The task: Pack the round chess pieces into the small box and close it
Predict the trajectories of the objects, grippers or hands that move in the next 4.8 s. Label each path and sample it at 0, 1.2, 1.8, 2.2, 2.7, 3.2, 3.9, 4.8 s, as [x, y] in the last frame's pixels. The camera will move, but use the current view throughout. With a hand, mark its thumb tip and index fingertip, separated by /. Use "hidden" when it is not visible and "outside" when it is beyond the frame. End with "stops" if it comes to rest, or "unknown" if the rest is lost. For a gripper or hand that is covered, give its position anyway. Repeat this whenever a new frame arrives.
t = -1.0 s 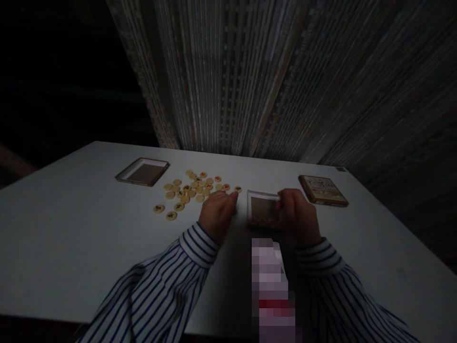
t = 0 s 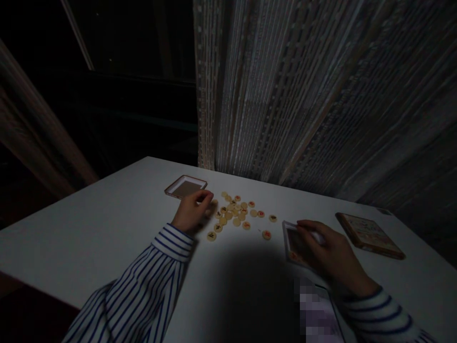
left hand: [213, 195]/[214, 196] [215, 210]/[218, 211] [218, 212]/[221, 212] [220, 212]/[223, 212] [224, 219]/[226, 214] [230, 221]/[228, 214] [229, 217]/[228, 215] [226, 210]/[224, 211]
right hand: [300, 231]/[296, 225] [236, 223]/[236, 224] [235, 220]/[229, 214] [235, 216]/[231, 214] [234, 218]/[232, 216] [234, 219]/[233, 212] [235, 217]/[234, 210] [233, 222]/[228, 213]

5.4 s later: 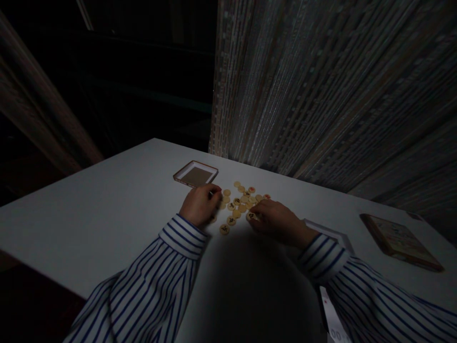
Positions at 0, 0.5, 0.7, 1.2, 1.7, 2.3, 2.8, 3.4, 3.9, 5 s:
round wooden chess piece with red character: hidden hidden hidden hidden hidden hidden [223, 196] [228, 200] [228, 203] [223, 214]
left hand: [220, 192]/[222, 193] [220, 197]/[221, 198] [222, 202]/[223, 201] [225, 208]/[223, 204] [222, 201]/[223, 198] [223, 192]/[224, 187] [223, 192]/[227, 190] [227, 198]/[233, 196] [217, 188]/[220, 187] [217, 191]/[219, 189]
right hand: [252, 220]/[251, 215] [250, 223]/[249, 219] [250, 223]/[250, 221] [248, 221]/[245, 213] [247, 220]/[243, 212] [247, 219]/[242, 209] [243, 213]/[239, 204] [229, 206]/[228, 197] [227, 208]/[227, 203] [245, 213]/[237, 210]

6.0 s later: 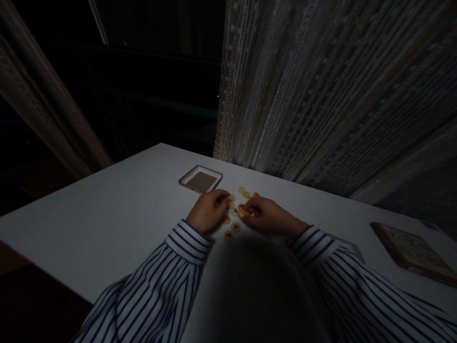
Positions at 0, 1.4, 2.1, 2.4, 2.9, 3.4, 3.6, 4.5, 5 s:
round wooden chess piece with dark character: [242, 212] [242, 208] [244, 223] [245, 229] [246, 239] stops
left hand: [228, 200]/[231, 197] [241, 213]/[244, 203] [248, 237]/[249, 231] [248, 239]/[247, 234] [237, 217]/[239, 207] [236, 211]/[238, 200] [237, 211]/[240, 201] [246, 213]/[245, 204] [242, 212]/[240, 206]
right hand: [244, 218]/[243, 213] [248, 205]/[244, 211] [254, 212]/[252, 215] [253, 215]/[251, 214] [251, 216]/[250, 214] [247, 217]/[247, 214] [246, 214]/[245, 214] [248, 205]/[251, 215] [245, 209]/[244, 210]

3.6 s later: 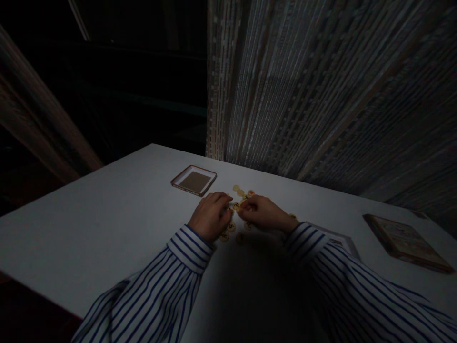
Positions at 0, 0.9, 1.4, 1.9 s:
left hand: [231, 210]/[234, 200] [239, 212]/[238, 203] [236, 211]/[233, 205] [242, 208]/[238, 202]
right hand: [240, 213]/[240, 213] [241, 203]/[245, 214] stops

